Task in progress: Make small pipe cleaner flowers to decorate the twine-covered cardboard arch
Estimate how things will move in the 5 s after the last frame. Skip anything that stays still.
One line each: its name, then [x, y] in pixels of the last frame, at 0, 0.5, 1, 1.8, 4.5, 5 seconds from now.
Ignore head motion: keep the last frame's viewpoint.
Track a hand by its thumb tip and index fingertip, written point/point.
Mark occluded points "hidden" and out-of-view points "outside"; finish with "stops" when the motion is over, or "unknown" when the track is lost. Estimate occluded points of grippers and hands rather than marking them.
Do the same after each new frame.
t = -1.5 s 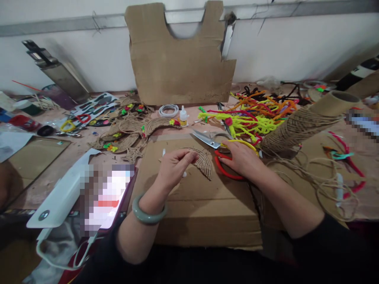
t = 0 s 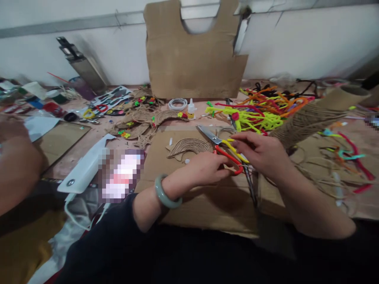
thin roll of tape: [226, 135] [226, 135] [226, 135] [229, 148] [232, 136] [232, 136]
left hand: [236, 172]/[235, 171] [234, 163]/[236, 167] [229, 159]/[232, 162] [218, 142]/[220, 143] [224, 151]/[225, 154] [224, 149]/[223, 152]
right hand: [238, 143]/[231, 139] [249, 147]/[243, 150] [240, 120]/[242, 123] [237, 140]/[239, 135] [241, 247]/[242, 267] unknown

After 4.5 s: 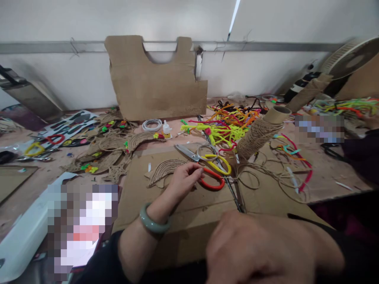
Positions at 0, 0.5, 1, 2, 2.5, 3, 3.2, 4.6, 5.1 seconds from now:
pink pipe cleaner with flower loops: hidden hidden hidden [223, 100] [234, 78] [244, 67] [249, 63] hidden [234, 76]
bunch of neon yellow pipe cleaners: [213, 133] [213, 133] [213, 133] [206, 124] [217, 106] [221, 101] [222, 98] hidden [214, 118]

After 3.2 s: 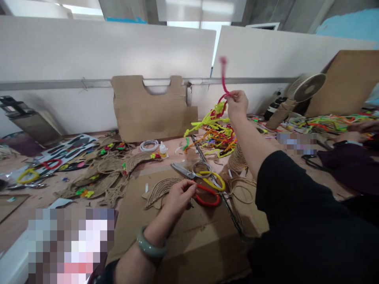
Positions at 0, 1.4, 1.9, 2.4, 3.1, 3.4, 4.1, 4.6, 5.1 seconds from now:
pink pipe cleaner with flower loops: [227, 95] hidden [216, 106] [187, 165] [197, 158] [197, 158] [199, 157] [200, 168] [188, 174]
bunch of neon yellow pipe cleaners: [210, 121] hidden [203, 138] stops
left hand: [198, 184]/[197, 187] [198, 185]/[198, 188] [196, 184]/[196, 185] [183, 172]/[185, 175] [186, 175]/[186, 171] [187, 175]/[186, 172] [192, 179]/[189, 171] [189, 177]/[188, 173] [190, 176]/[187, 173]

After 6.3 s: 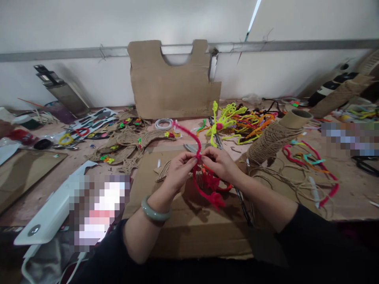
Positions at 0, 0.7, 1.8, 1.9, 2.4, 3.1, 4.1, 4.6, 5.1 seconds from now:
left hand: [200, 158]/[198, 158] [198, 161]/[196, 162] [202, 161]/[200, 162] [203, 160]/[201, 161] [204, 161]/[201, 164] [202, 162]/[199, 163] [204, 163]/[200, 165] [205, 164]/[204, 167] [203, 159]/[199, 162]
right hand: [202, 158]/[202, 161] [204, 158]/[200, 161] [203, 156]/[204, 162] [204, 157]/[204, 162] [203, 155]/[204, 161] [208, 161]/[202, 164] [205, 162]/[204, 161] [206, 159]/[208, 166] [205, 162]/[201, 160]

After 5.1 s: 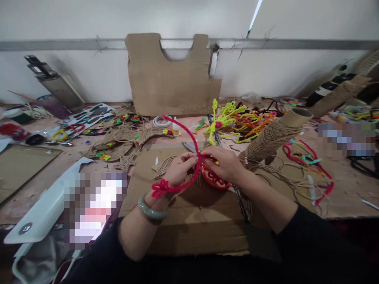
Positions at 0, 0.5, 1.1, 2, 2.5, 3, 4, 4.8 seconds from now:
left hand: [202, 157]/[198, 160] [203, 160]/[201, 164] [199, 160]/[202, 159] [200, 156]/[201, 155] [204, 159]/[203, 157] [203, 161]/[204, 160] [185, 145]/[180, 150] [202, 156]/[201, 158]
right hand: [204, 160]/[200, 157] [204, 156]/[206, 162] [203, 157]/[202, 160] [203, 152]/[205, 157] [202, 155]/[201, 156] [202, 156]/[202, 156] [208, 155]/[209, 156] [206, 154]/[202, 155]

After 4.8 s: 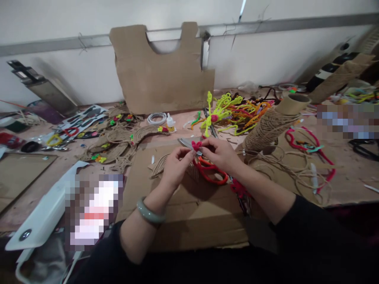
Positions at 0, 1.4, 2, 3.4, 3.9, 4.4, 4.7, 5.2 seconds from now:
pink pipe cleaner with flower loops: [200, 150] [194, 158] [196, 156] stops
right hand: [200, 149]/[197, 150] [198, 158]/[196, 160] [199, 151]/[198, 151] [197, 152]/[198, 156] [198, 152]/[199, 157] [197, 156]/[195, 160] [196, 157]/[193, 160] [198, 157]/[197, 161]

